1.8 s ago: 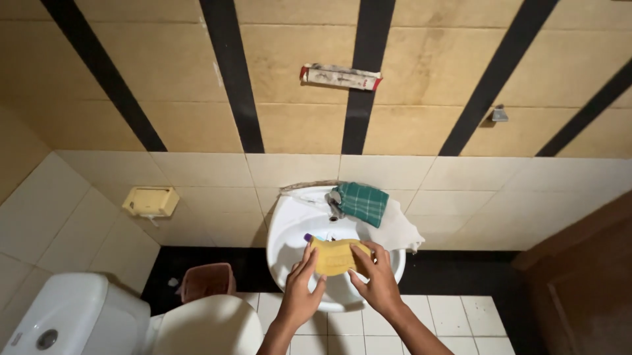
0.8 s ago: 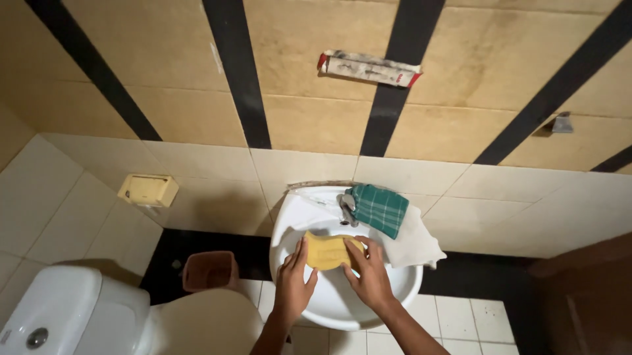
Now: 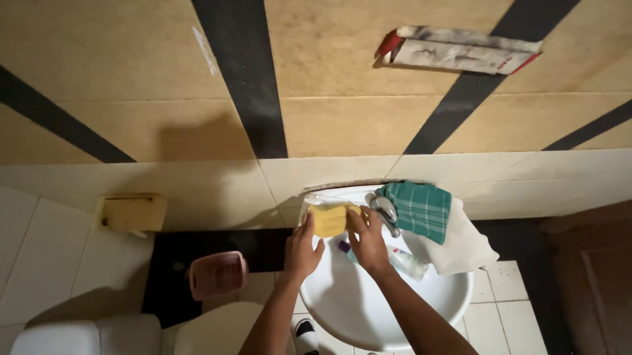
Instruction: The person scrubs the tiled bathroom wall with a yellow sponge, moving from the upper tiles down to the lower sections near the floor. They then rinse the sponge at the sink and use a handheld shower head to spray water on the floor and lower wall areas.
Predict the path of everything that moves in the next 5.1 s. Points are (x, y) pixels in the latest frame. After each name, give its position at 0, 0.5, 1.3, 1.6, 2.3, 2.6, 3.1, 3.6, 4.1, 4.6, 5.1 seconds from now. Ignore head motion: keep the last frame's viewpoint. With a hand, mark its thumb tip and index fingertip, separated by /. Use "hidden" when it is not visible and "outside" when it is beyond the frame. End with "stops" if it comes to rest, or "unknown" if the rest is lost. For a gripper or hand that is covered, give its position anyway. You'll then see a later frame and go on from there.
yellow sponge: (332, 219) (336, 210) (296, 187) (296, 187) (296, 187) (296, 187) (296, 187) (296, 187) hidden hidden hidden
left hand: (321, 240)/(310, 209) (324, 232)/(315, 202) (309, 223)/(288, 195) (297, 242)/(269, 214) (216, 332)/(161, 323) outside outside outside outside outside outside
right hand: (352, 232)/(351, 209) (353, 227)/(352, 202) (364, 216)/(362, 184) (362, 222)/(357, 185) (299, 263)/(285, 225) (227, 330)/(198, 294) outside outside outside outside outside

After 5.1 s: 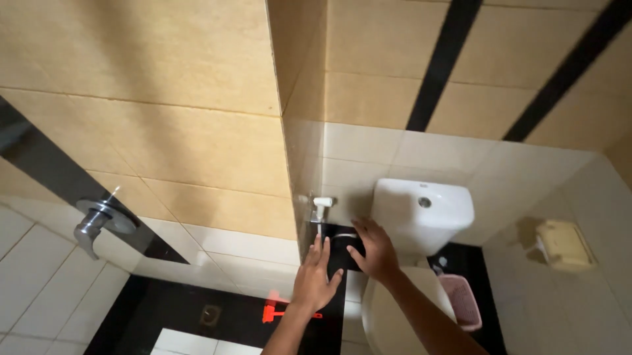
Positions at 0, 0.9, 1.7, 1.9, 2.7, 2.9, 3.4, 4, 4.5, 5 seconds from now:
white handheld sprayer: (322, 205) (322, 205) (345, 208) (350, 219) (344, 268) (320, 293) outside outside outside outside
left hand: (340, 271)/(325, 236) (353, 242)/(331, 218) (351, 240)/(332, 212) (348, 241)/(331, 215) (340, 273)/(328, 264) (325, 294)/(313, 288) outside outside outside outside
right hand: (350, 247)/(354, 221) (342, 222)/(332, 205) (344, 215)/(336, 207) (349, 228)/(339, 216) (344, 277)/(342, 244) (322, 311)/(317, 276) outside/(273, 346) outside outside outside

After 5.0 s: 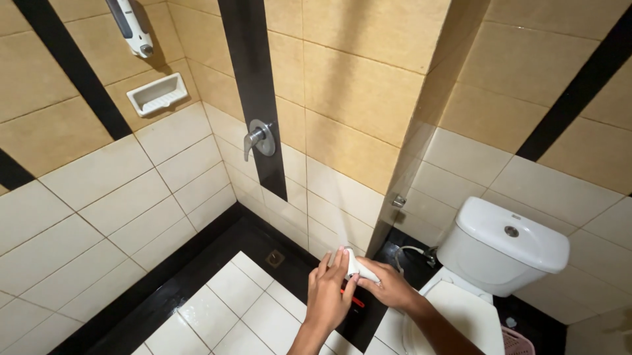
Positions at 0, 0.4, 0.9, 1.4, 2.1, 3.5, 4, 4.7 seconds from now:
white handheld sprayer: (357, 267) (371, 265) (396, 250) (411, 245) (402, 258) (378, 277) (354, 276) (325, 266)
left hand: (355, 277)/(345, 251) (366, 276)/(356, 250) (394, 260)/(383, 235) (409, 252)/(397, 230) (400, 263)/(389, 246) (376, 279)/(365, 267) (351, 281)/(340, 267) (323, 273)/(310, 260)
right hand: (358, 280)/(354, 256) (369, 278)/(364, 255) (396, 263)/(389, 240) (410, 257)/(402, 237) (403, 268)/(395, 254) (380, 286)/(378, 276) (355, 285)/(352, 276) (327, 274)/(318, 264)

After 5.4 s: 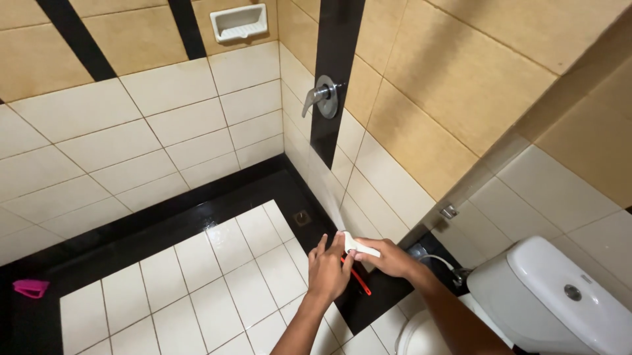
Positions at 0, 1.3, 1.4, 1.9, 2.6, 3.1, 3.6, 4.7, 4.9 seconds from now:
white handheld sprayer: (357, 247) (354, 243) (356, 243) (364, 232) (340, 201) (339, 191) (344, 183) (367, 180) (371, 180)
left hand: (353, 254)/(341, 236) (351, 256)/(337, 231) (352, 255)/(338, 230) (360, 244)/(347, 218) (338, 214)/(323, 190) (338, 203)/(322, 182) (345, 193)/(328, 173) (368, 194)/(358, 168) (372, 195)/(362, 167)
right hand: (357, 256)/(352, 240) (355, 257)/(351, 231) (356, 256)/(352, 231) (364, 245)/(359, 219) (343, 213)/(334, 189) (343, 203)/(332, 182) (347, 196)/(336, 176) (369, 195)/(362, 169) (372, 193)/(365, 167)

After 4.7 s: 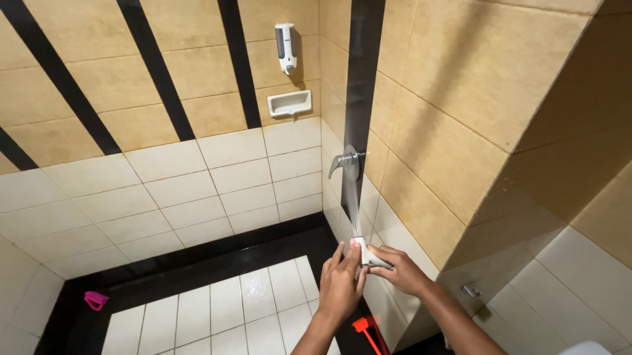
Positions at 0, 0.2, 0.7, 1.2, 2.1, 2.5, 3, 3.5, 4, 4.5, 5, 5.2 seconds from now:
white handheld sprayer: (367, 255) (370, 256) (376, 254) (368, 273) (327, 282) (311, 288) (304, 290) (316, 295) (311, 308) (303, 322) (295, 345) (293, 349)
left hand: (364, 269)/(357, 243) (366, 270)/(359, 243) (371, 267)/(366, 241) (362, 284)/(356, 259) (316, 291)/(315, 267) (299, 297)/(300, 274) (294, 299)/(296, 275) (306, 299)/(305, 278) (300, 314)/(302, 296) (294, 328)/(296, 315) (287, 353)/(290, 336) outside/(288, 342)
right hand: (369, 270)/(367, 245) (372, 269)/(370, 243) (378, 269)/(377, 243) (369, 286)/(368, 262) (327, 294)/(328, 272) (311, 300)/(316, 279) (303, 301)/(307, 283) (316, 305)/(320, 288) (312, 320)/(316, 306) (300, 329)/(305, 321) (293, 353)/(299, 340) outside/(300, 345)

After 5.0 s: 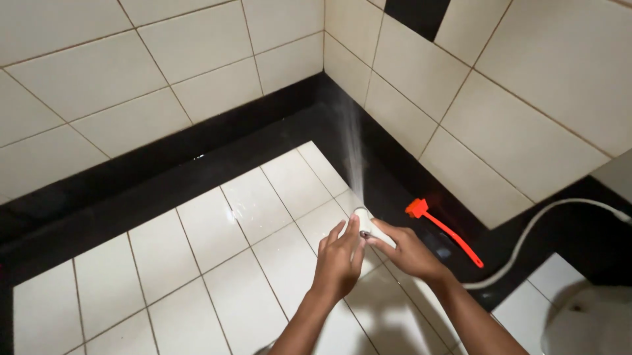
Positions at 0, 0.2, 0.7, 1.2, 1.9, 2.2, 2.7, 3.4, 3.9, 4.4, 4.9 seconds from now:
white handheld sprayer: (369, 227) (359, 237) (345, 243) (342, 242) (338, 243) (338, 242) (340, 241) (343, 248) stops
left hand: (362, 242)/(355, 215) (354, 253)/(347, 229) (341, 261)/(330, 236) (340, 257)/(326, 236) (339, 261)/(321, 240) (340, 263)/(321, 242) (346, 270)/(326, 245) (359, 280)/(331, 256) (365, 279)/(333, 258) (365, 281)/(333, 259) (360, 281)/(330, 259)
right hand: (370, 240)/(368, 220) (362, 250)/(363, 229) (347, 255)/(348, 234) (343, 254)/(343, 233) (343, 255)/(337, 235) (344, 254)/(334, 236) (347, 253)/(334, 236) (353, 259)/(332, 244) stops

